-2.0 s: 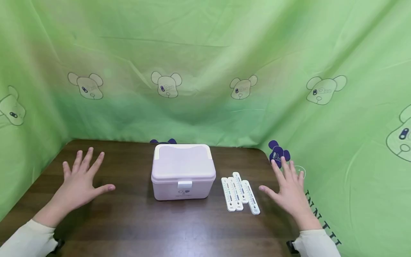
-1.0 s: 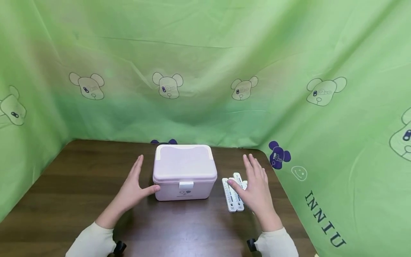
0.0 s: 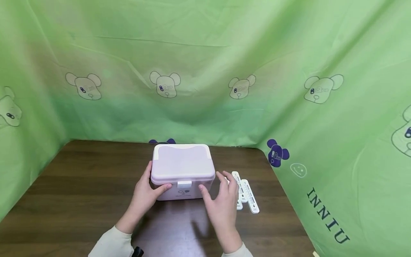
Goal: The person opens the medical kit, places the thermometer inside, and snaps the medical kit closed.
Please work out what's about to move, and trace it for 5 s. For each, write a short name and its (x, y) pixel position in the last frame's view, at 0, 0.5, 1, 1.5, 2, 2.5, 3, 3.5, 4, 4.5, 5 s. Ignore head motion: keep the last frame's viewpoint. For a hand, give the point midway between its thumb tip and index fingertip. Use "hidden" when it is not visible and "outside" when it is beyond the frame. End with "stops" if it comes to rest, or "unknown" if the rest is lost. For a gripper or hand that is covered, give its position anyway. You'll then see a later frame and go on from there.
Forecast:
right hand: (220, 179) (204, 186) (196, 186) (197, 184) (197, 185) (201, 186) (202, 193) (210, 192) (232, 177) (226, 177) (227, 175)

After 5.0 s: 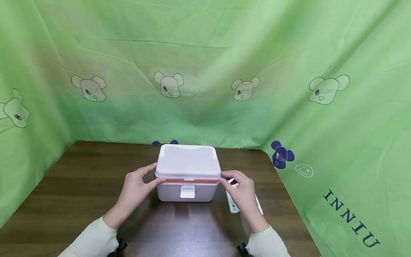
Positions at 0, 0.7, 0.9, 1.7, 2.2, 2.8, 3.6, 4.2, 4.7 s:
left hand: (172, 171) (172, 140) (173, 130) (175, 126) (176, 137) (176, 139) (177, 142) (176, 144) (174, 162)
right hand: (231, 176) (234, 148) (233, 139) (228, 129) (225, 139) (223, 141) (222, 147) (222, 151) (237, 159)

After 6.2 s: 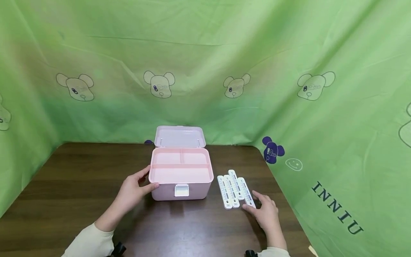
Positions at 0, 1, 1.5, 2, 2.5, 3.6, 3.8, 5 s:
thermometer in white case: (246, 193) (252, 190) (253, 169) (243, 151) (228, 141) (196, 167) (194, 171) (182, 175)
right hand: (260, 198) (265, 198) (269, 177) (260, 159) (249, 146) (217, 164) (214, 168) (207, 171)

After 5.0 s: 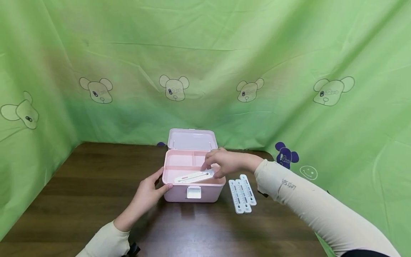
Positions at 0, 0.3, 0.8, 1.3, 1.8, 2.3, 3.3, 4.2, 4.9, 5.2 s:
thermometer in white case: (194, 177) (189, 177) (185, 179) stops
right hand: (220, 174) (214, 176) (210, 179) (210, 181) (210, 181) (215, 167) (240, 162) (261, 184) (264, 194) (263, 197)

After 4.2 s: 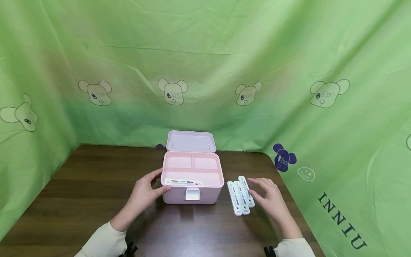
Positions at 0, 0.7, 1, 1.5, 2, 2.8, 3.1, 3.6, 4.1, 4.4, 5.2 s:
thermometer in white case: (247, 191) (247, 191) (246, 192) (247, 191) (247, 189) (250, 185) (251, 179) (249, 165) (243, 163) (239, 157) (225, 164)
right hand: (260, 186) (263, 196) (262, 198) (261, 200) (262, 200) (270, 196) (271, 189) (271, 173) (267, 165) (263, 158) (249, 161)

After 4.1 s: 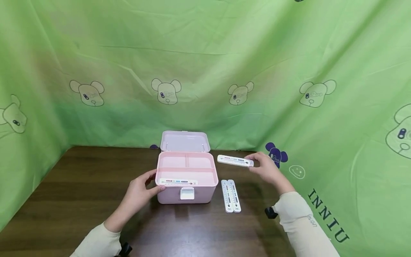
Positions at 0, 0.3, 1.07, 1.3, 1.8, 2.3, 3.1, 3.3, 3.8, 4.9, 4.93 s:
thermometer in white case: (236, 161) (233, 156) (220, 163) (216, 167) (208, 170) (203, 169) (195, 172) (193, 173) (190, 174) (181, 175) (181, 175)
right hand: (259, 163) (255, 156) (242, 160) (238, 163) (231, 165) (226, 164) (219, 171) (218, 172) (215, 172) (206, 175) (206, 175)

